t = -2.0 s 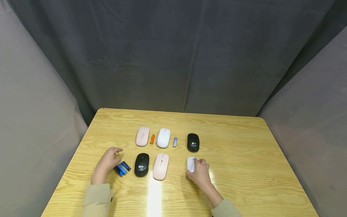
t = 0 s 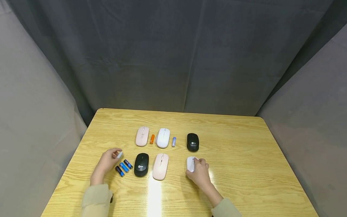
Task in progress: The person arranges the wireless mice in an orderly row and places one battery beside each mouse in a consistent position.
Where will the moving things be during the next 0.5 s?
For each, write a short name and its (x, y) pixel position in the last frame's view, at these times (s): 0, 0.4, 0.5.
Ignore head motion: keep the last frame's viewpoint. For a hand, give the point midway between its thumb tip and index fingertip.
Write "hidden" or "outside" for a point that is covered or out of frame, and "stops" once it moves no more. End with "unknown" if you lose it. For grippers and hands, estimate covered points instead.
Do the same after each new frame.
pale grey battery: (119, 155) (143, 141) (150, 140)
left hand: (128, 153) (149, 141) (156, 139)

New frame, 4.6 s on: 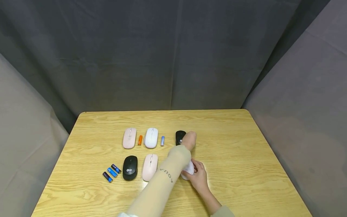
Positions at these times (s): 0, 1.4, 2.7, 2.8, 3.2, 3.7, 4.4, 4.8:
left hand: (198, 139) (197, 139) (131, 143) (125, 147) (124, 160) (126, 166) stops

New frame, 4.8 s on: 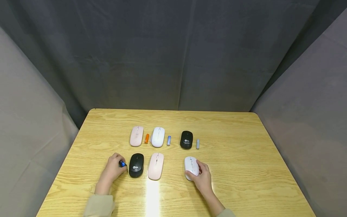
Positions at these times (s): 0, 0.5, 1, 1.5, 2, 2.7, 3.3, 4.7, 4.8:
black and dark blue battery: (123, 164) (134, 154) (145, 160) (146, 166) stops
left hand: (132, 163) (144, 154) (153, 161) (154, 166) (152, 167) (151, 167) (151, 167) (124, 163) (123, 165)

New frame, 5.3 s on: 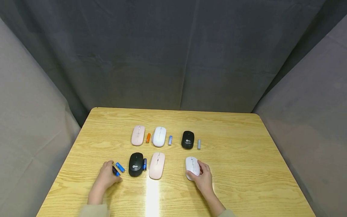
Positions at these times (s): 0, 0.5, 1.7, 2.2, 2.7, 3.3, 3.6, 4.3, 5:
black battery with blue end: (115, 171) (115, 171) (136, 149) (163, 150) (170, 162) (170, 167) stops
left hand: (124, 169) (122, 169) (144, 148) (170, 150) (177, 162) (176, 167) (175, 167) (177, 165) (146, 149)

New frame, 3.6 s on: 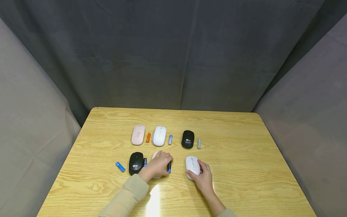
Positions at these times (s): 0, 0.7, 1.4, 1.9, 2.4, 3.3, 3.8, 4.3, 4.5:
bright blue battery: (120, 167) (120, 167) (120, 167) (120, 167) (120, 167) (121, 167) (121, 167) (123, 163) (127, 161)
left hand: (176, 166) (177, 164) (146, 149) (131, 155) (132, 157) (131, 163) (130, 166) (133, 162) (137, 161)

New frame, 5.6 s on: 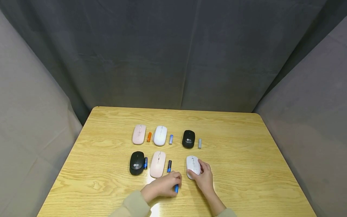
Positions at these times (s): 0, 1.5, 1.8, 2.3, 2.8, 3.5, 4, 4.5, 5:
bright blue battery: (177, 187) (176, 186) (176, 186) (176, 186) (176, 186) (176, 184) (175, 184) (187, 165) (202, 158)
left hand: (182, 188) (166, 163) stops
right hand: (198, 163) (198, 163) (198, 163) (197, 162) (185, 176) (180, 182) (181, 182) (192, 165) (206, 157)

